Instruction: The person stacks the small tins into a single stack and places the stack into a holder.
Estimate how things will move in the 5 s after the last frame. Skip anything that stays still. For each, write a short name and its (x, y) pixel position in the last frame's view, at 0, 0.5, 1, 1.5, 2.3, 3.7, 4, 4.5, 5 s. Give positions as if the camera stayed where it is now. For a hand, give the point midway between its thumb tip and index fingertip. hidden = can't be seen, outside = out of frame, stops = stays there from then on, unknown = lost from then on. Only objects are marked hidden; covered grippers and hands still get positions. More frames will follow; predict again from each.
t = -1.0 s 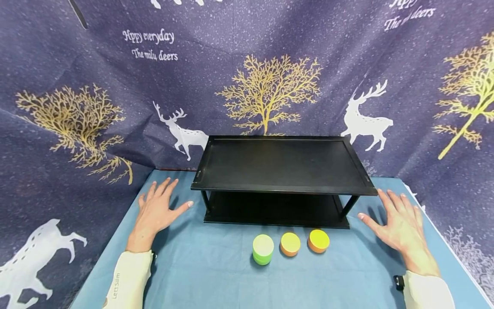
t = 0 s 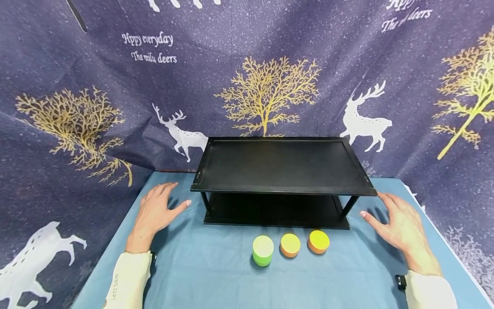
left hand: (180, 193) (181, 194) (183, 198) (189, 200) (195, 207) (211, 217) (215, 218) (223, 224) (232, 230)
right hand: (372, 203) (373, 206) (369, 209) (363, 212) (357, 215) (344, 221) (341, 221) (338, 222) (334, 224)

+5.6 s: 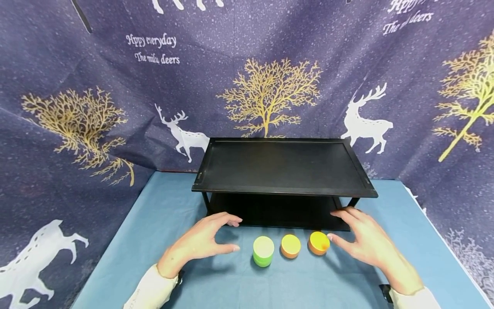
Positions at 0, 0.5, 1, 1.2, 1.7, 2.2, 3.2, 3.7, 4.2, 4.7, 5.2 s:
left hand: (239, 236) (247, 243) (256, 249) (259, 250) (263, 254) stops
right hand: (331, 227) (324, 230) (320, 234) (318, 237) (315, 242) (313, 245) (315, 246) (316, 245) (316, 243) stops

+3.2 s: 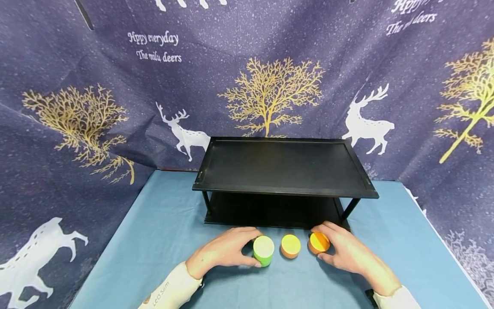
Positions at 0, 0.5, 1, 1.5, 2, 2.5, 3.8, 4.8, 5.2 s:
orange round tin with yellow lid: (319, 243) (320, 242) (320, 240) (321, 238) (321, 237) (320, 235) (311, 235) (302, 233) (300, 232)
right hand: (315, 247) (316, 245) (316, 244) (316, 241) (316, 240) (314, 239) (306, 237) (297, 235) (295, 234)

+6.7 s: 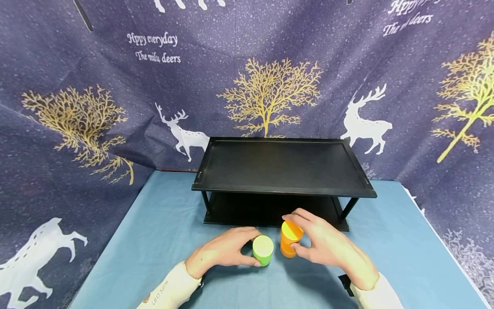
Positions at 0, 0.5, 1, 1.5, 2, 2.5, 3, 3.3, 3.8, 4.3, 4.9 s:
orange round tin with yellow lid: (292, 232) (290, 231) (286, 231) (282, 231) (279, 232) (274, 231) (271, 235) (270, 235) (266, 238) (265, 240) (264, 241)
right hand: (286, 234) (285, 234) (282, 234) (277, 234) (274, 234) (268, 235) (266, 236) (264, 236) (261, 239) (259, 241) (259, 243)

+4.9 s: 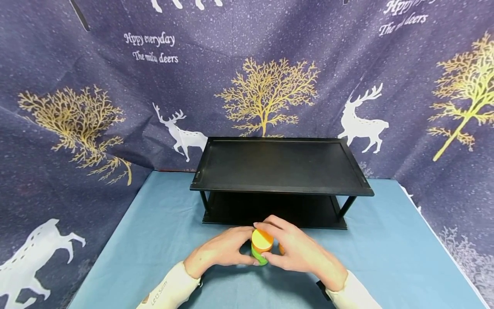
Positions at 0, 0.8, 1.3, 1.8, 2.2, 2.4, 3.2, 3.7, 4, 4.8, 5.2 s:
right hand: (257, 242) (257, 242) (260, 243) (265, 245) (269, 244) (271, 246) (279, 248) (281, 249) stops

